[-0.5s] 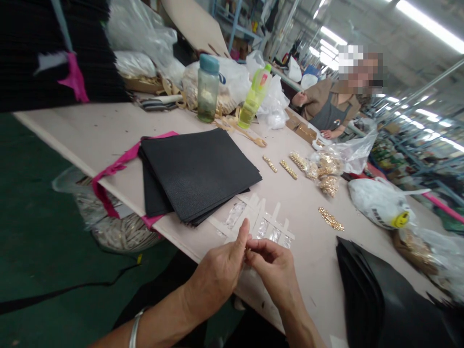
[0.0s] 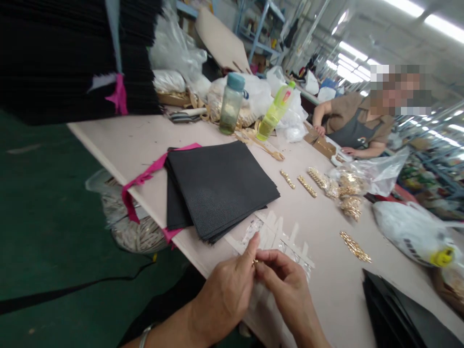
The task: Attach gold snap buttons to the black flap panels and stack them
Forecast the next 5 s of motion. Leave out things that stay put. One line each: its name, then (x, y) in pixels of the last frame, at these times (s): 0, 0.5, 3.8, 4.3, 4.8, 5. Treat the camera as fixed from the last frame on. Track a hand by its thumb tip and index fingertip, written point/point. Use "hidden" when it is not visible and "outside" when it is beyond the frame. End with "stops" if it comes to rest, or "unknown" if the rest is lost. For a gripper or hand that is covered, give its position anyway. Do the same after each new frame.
black flap panel: (221, 184) (221, 184) (288, 253) (289, 264) (287, 264) (286, 261)
gold snap stud: (255, 261) hidden (285, 271) hidden hidden hidden
gold snap cap: hidden hidden (342, 231) (290, 277) hidden hidden
left hand: (250, 269)/(260, 235) (182, 231)/(181, 221) (279, 298)/(291, 270) (284, 322)/(291, 287) (285, 324)/(291, 290) (285, 326)/(291, 291)
right hand: (257, 264)/(254, 259) (232, 181)/(226, 180) (342, 235)/(335, 237) (296, 279)/(290, 280) stops

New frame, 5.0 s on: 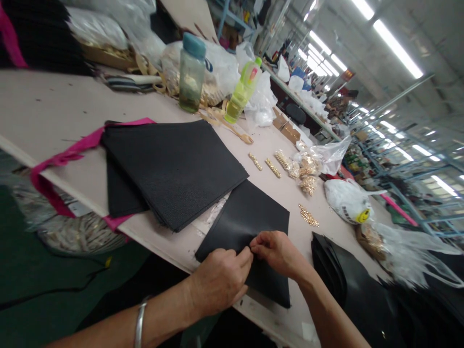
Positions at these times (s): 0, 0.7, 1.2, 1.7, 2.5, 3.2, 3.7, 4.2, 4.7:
black flap panel: (248, 235) (248, 232) (248, 228) (268, 226) (341, 304) (381, 329) (398, 268) stops
black flap panel: (178, 169) (178, 169) (178, 169) (178, 169) (178, 169) (178, 169) (178, 169) (178, 169) (167, 224)
gold snap cap: hidden hidden (252, 246) (257, 242) (316, 289) hidden hidden hidden hidden
left hand: (247, 288)/(253, 260) (248, 288)/(253, 257) (247, 283)/(253, 258) (238, 259)/(252, 252) (338, 347)/(336, 332) (266, 301)/(268, 252) (230, 287)/(239, 236) (141, 224)/(147, 210) (126, 220)/(139, 208)
right hand: (256, 248)/(252, 252) (256, 247)/(254, 250) (255, 246)/(256, 245) (300, 253)/(297, 264) (323, 306)/(325, 279) (390, 302)/(386, 288) (243, 286)/(229, 288) (199, 178)/(196, 176) (171, 208)/(169, 213)

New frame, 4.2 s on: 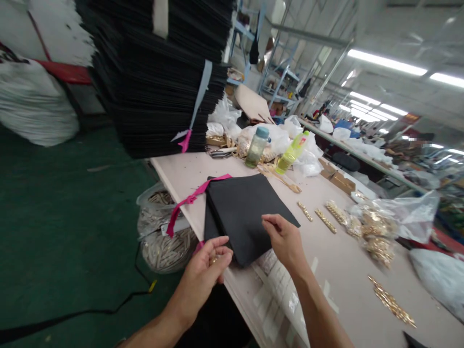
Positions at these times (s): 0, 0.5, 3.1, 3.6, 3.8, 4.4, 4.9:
black flap panel: (250, 213) (238, 257) hidden hidden hidden (300, 292) (300, 290)
gold snap cap: hidden hidden hidden hidden hidden (320, 321) (308, 315)
left hand: (231, 250)/(228, 241) (222, 245)/(222, 238) unknown
right hand: (264, 221)/(261, 219) (243, 242)/(241, 246) (375, 274)/(366, 271) (373, 276)/(366, 275) (375, 281)/(367, 279) (322, 319)/(319, 317) (311, 315)/(309, 319)

